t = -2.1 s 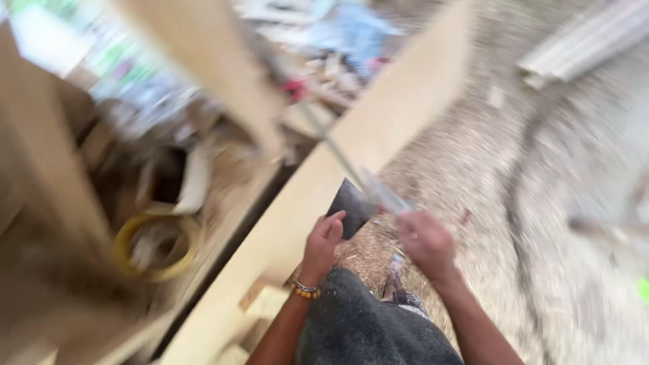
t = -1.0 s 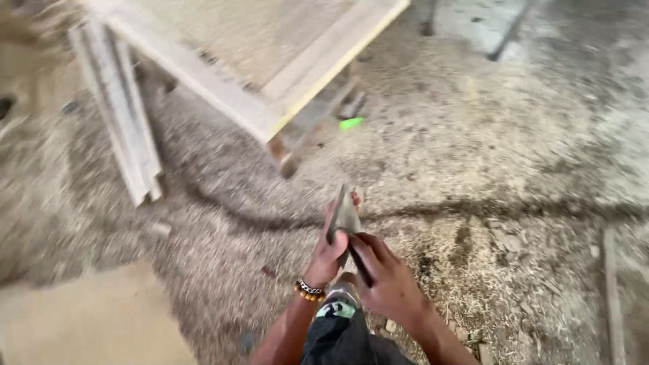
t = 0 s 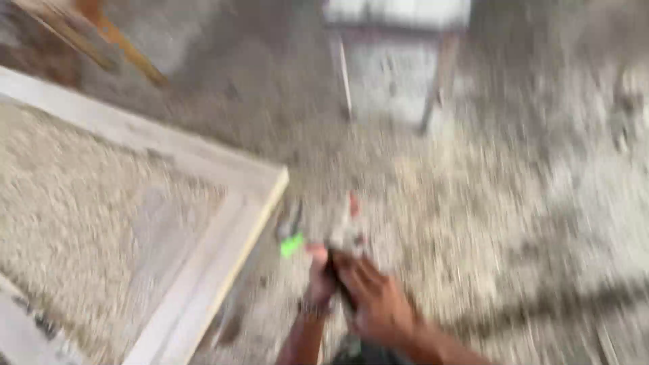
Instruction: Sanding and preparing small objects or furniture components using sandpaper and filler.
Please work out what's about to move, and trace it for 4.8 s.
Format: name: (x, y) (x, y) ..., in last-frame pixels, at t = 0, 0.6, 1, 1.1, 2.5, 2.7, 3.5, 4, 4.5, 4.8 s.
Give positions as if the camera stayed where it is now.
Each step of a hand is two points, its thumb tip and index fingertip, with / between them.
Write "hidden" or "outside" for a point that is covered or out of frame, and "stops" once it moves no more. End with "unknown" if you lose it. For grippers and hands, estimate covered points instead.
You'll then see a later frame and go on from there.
flat metal scraper blade: (344, 235) (294, 69) (280, 23) (264, 15) outside outside outside outside outside outside
gray sandpaper sheet: (342, 282) (317, 97) (300, 26) (288, 22) outside outside outside outside outside outside
left hand: (321, 230)/(351, 206) (288, 63)/(293, 52) (274, 16)/(282, 15) (269, 9)/(270, 11) outside outside outside outside outside outside
right hand: (350, 213)/(349, 182) (314, 92)/(302, 75) (297, 36)/(289, 22) (288, 32)/(280, 19) outside outside outside outside outside outside

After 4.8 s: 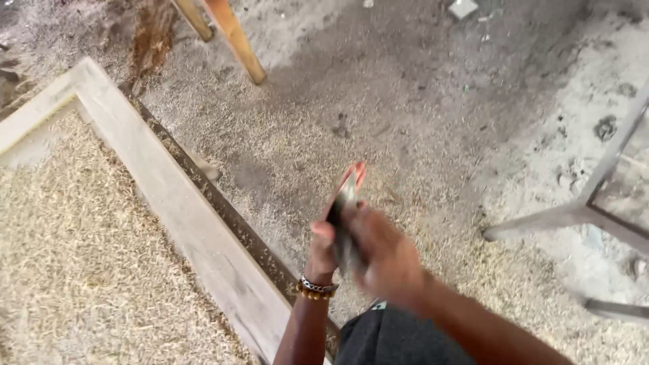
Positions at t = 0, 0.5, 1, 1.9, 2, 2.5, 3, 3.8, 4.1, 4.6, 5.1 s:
flat metal scraper blade: (346, 205) (339, 212) (358, 205) (353, 192) (361, 189) (345, 187) (349, 198) (350, 185) (351, 186) (343, 202) (346, 194)
gray sandpaper sheet: (350, 243) (346, 231) (373, 193) (351, 262) (353, 256) (348, 259) (341, 262) (350, 240) (349, 233) (344, 269) (360, 230)
left hand: (327, 225)/(351, 168) (293, 226)/(350, 204) (350, 239)/(354, 175) (279, 209)/(349, 173) (284, 214)/(356, 173) (273, 209)/(350, 167) (276, 227)/(350, 179) (293, 218)/(340, 178) (324, 215)/(333, 186) (292, 226)/(334, 185) (298, 235)/(333, 194)
right hand: (349, 236)/(346, 209) (336, 284)/(328, 249) (366, 197)/(363, 182) (351, 263)/(343, 235) (353, 262)/(346, 233) (347, 261)/(340, 237) (342, 252)/(333, 230) (348, 250)/(338, 222) (349, 251)/(341, 221) (358, 260)/(343, 223) (360, 252)/(346, 221)

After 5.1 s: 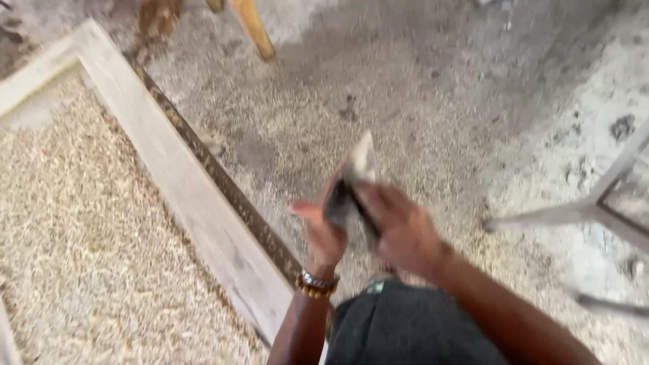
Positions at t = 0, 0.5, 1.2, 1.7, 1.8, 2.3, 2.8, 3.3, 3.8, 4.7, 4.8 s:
flat metal scraper blade: (351, 174) (345, 150) (345, 175) (351, 179) (350, 182) (357, 223) (353, 219) (351, 217) (355, 217) (353, 188) (358, 185)
gray sandpaper sheet: (363, 212) (351, 182) (360, 190) (350, 220) (352, 222) (366, 194) (367, 194) (373, 197) (373, 199) (367, 222) (360, 234)
left hand: (300, 213)/(337, 173) (294, 203)/(338, 156) (276, 204)/(335, 158) (291, 187)/(356, 156) (301, 190)/(362, 159) (325, 198)/(363, 153) (332, 205)/(353, 155) (334, 208)/(357, 162) (347, 209)/(367, 165) (313, 186)/(366, 158) (310, 193)/(364, 151)
right hand: (362, 234)/(350, 201) (346, 223)/(338, 182) (355, 225)/(344, 183) (349, 227)/(343, 196) (352, 214)/(347, 185) (361, 206)/(358, 178) (361, 197)/(357, 171) (372, 201)/(363, 164) (374, 206)/(369, 175) (366, 227)/(358, 196) (358, 232)/(351, 202)

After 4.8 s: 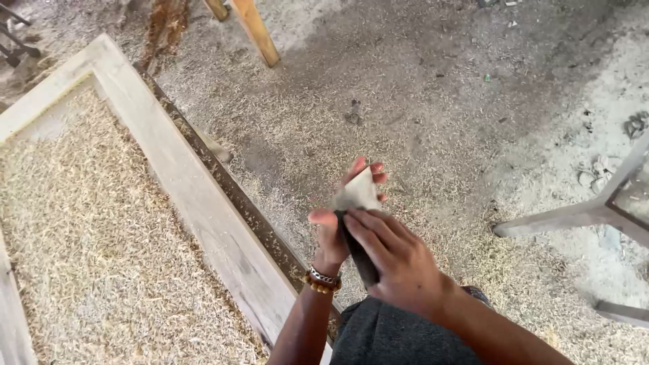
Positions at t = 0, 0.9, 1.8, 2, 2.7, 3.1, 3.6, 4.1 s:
flat metal scraper blade: (357, 201) (344, 204) (332, 203) (338, 192) (355, 218) (361, 232) (346, 210) (354, 212)
gray sandpaper sheet: (359, 249) (359, 219) (352, 265) (352, 249) (370, 212) (383, 191) (353, 268) (356, 227)
left hand: (308, 209)/(363, 166) (321, 240)/(350, 168) (285, 202)/(340, 161) (291, 202)/(344, 169) (315, 214)/(364, 182) (349, 209)/(362, 199) (302, 199)/(354, 171) (318, 229)/(353, 186)
right hand: (357, 247)/(349, 218) (342, 231)/(342, 197) (364, 258)/(353, 216) (364, 269)/(355, 234) (369, 254)/(356, 210) (383, 206)/(381, 174) (357, 263)/(350, 238) (356, 246)/(350, 206)

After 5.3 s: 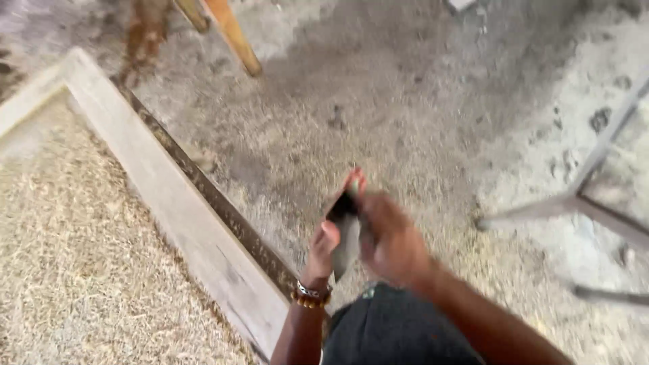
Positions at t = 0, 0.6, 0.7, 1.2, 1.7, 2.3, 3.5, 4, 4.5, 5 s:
flat metal scraper blade: (346, 231) (345, 201) (341, 213) (354, 200) (339, 203) (349, 197) (352, 245) (329, 227) (375, 208) (377, 117)
gray sandpaper sheet: (365, 223) (366, 236) (365, 236) (349, 251) (349, 236) (336, 263) (364, 226) (404, 162) (394, 154) (410, 98)
left hand: (330, 230)/(350, 178) (317, 236)/(342, 194) (272, 233)/(338, 191) (311, 244)/(348, 179) (315, 236)/(338, 175) (279, 204)/(337, 178) (322, 216)/(362, 185) (307, 210)/(347, 185) (363, 175)/(372, 179) (362, 87)/(359, 98)
right hand: (365, 224)/(357, 190) (366, 238)/(363, 207) (365, 247)/(359, 212) (349, 240)/(343, 216) (346, 238)/(342, 199) (351, 285)/(329, 236) (362, 234)/(356, 192) (402, 157)/(406, 143) (400, 146)/(394, 146) (424, 61)/(430, 59)

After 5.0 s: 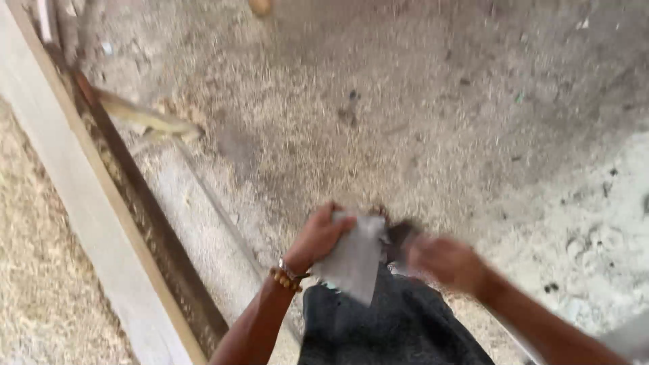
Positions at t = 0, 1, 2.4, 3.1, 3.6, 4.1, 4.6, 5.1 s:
flat metal scraper blade: (352, 255) outside outside outside outside outside outside outside
gray sandpaper sheet: (403, 243) outside outside outside outside outside outside outside
left hand: (346, 202)/(342, 203) outside outside outside unknown
right hand: (441, 196)/(452, 188) outside outside outside outside outside outside outside

